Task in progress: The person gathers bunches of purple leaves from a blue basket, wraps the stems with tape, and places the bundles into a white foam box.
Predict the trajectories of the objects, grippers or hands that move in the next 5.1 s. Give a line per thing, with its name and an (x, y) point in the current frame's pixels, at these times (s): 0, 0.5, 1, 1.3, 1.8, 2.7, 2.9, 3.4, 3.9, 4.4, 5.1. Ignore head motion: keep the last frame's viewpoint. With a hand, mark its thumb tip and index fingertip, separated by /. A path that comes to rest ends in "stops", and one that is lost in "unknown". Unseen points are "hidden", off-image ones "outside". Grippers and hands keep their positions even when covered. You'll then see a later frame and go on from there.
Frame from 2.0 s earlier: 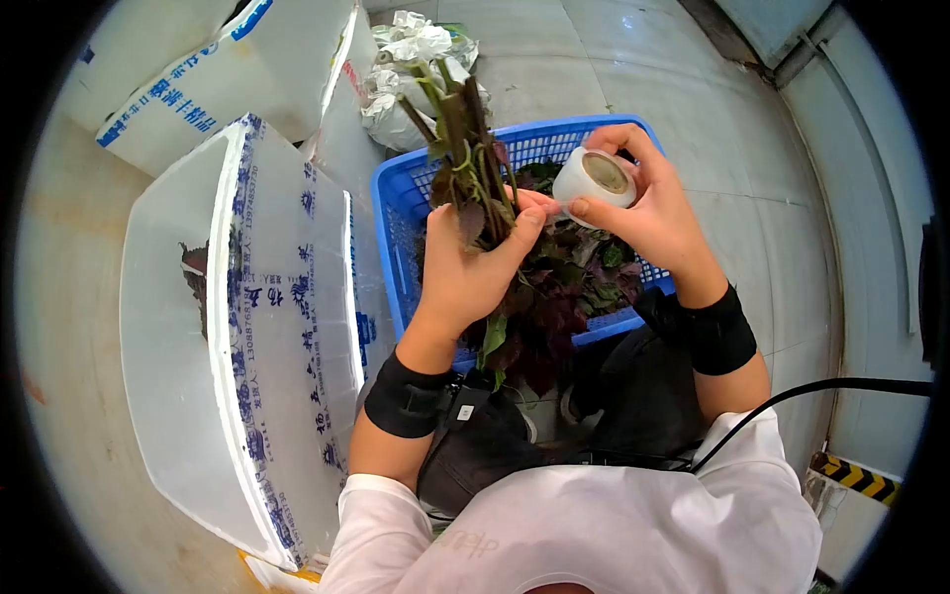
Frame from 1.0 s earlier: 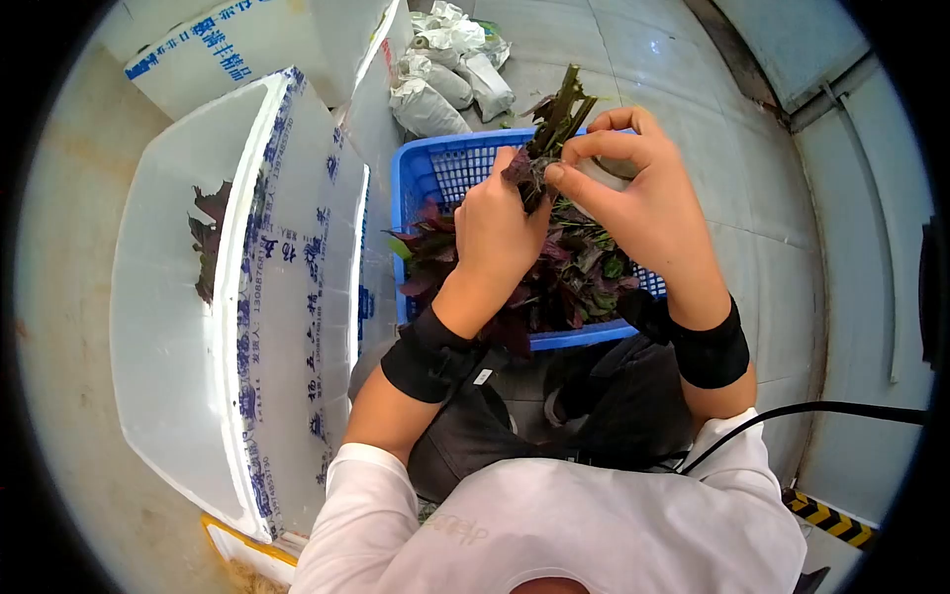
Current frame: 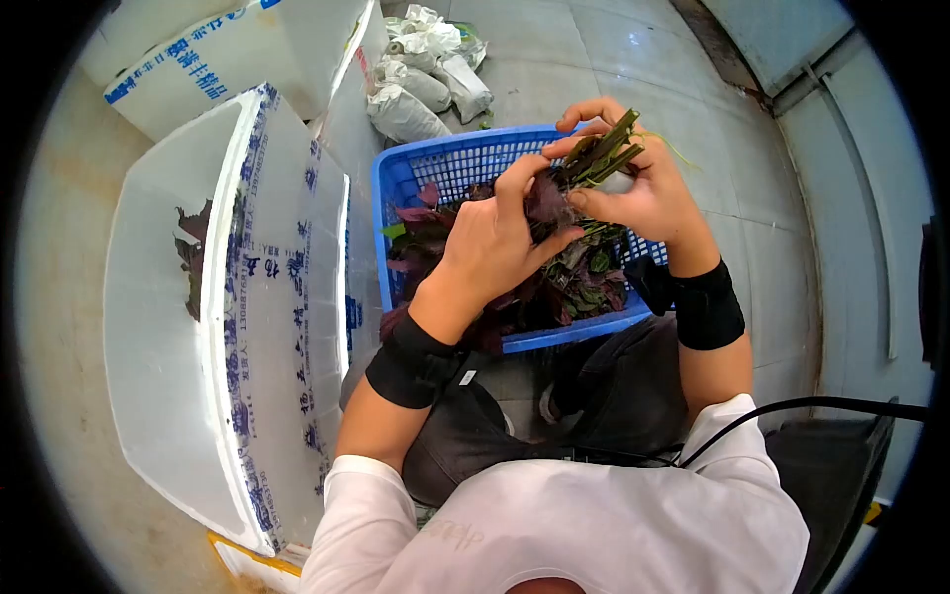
bunch of purple leaves: (543, 208) (543, 213) (561, 221) (567, 212) (545, 210) (567, 223) (577, 205) (569, 218) (566, 224) (578, 249) (561, 235)
roll of clear tape: (612, 175) (608, 171) (615, 191) (617, 196) (595, 182) (615, 180) (627, 179) (621, 172) (617, 166) (615, 173) (620, 156)
left hand: (576, 226)/(547, 152) (544, 214)/(561, 133) (560, 219)/(562, 131) (565, 215)/(575, 127) (572, 205)/(553, 124) (571, 191)/(562, 128) (593, 214)/(586, 146) (574, 187)/(570, 111) (559, 172)/(565, 134) (582, 194)/(614, 177) (555, 176)/(585, 160)
right hand: (570, 195)/(553, 153) (565, 183)/(561, 147) (581, 189)/(557, 141) (584, 195)/(565, 158) (549, 170)/(542, 145) (581, 188)/(579, 147) (586, 204)/(573, 149) (573, 194)/(572, 148) (568, 187)/(580, 137) (597, 237)/(577, 143) (579, 201)/(587, 117)

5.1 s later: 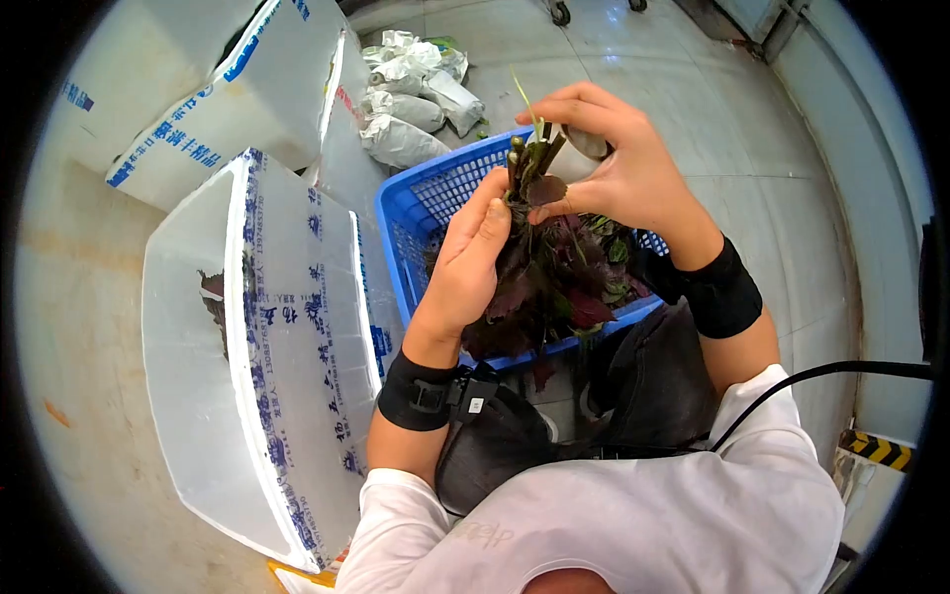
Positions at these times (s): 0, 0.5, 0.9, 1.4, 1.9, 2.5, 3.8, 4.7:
bunch of purple leaves: (528, 245) (528, 239) (531, 241) (528, 248) (527, 246) (532, 251) (556, 263) (537, 264)
roll of clear tape: (574, 150) (570, 149) (572, 157) (567, 158) (575, 162) (553, 151) (577, 161) (573, 151)
left hand: (504, 191)/(539, 164) (483, 174)/(521, 154) (492, 177)/(530, 159) (500, 182)/(529, 164) (502, 183)/(467, 156) (510, 191)/(534, 175) (535, 212)/(557, 166) (564, 232)/(547, 208)

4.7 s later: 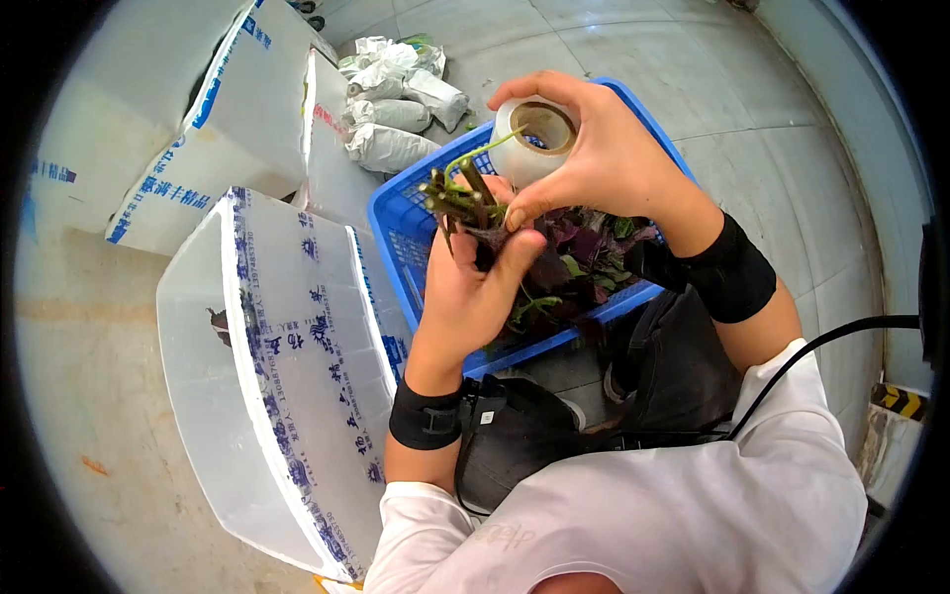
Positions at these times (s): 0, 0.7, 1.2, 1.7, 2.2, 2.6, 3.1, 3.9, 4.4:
bunch of purple leaves: (512, 267) (533, 275) (530, 272) (537, 263) (521, 246) (520, 243) (519, 244) (512, 241) (510, 264)
roll of clear tape: (534, 140) (541, 154) (529, 152) (534, 146) (546, 138) (543, 148) (530, 142) (524, 153) (532, 167)
left hand: (536, 229)/(515, 205) (542, 238)/(535, 218) (564, 258)/(546, 176) (553, 245)/(530, 212) (526, 227)/(497, 181) (488, 212)/(474, 159) (523, 229)/(494, 169) (521, 213)/(485, 161) (522, 258)/(489, 191)
right hand: (511, 200)/(501, 112) (543, 214)/(501, 124) (538, 236)/(489, 126) (524, 235)/(491, 120) (522, 212)/(514, 99) (531, 211)/(505, 123) (523, 200)/(505, 112) (514, 206)/(496, 128) (522, 241)/(492, 149)

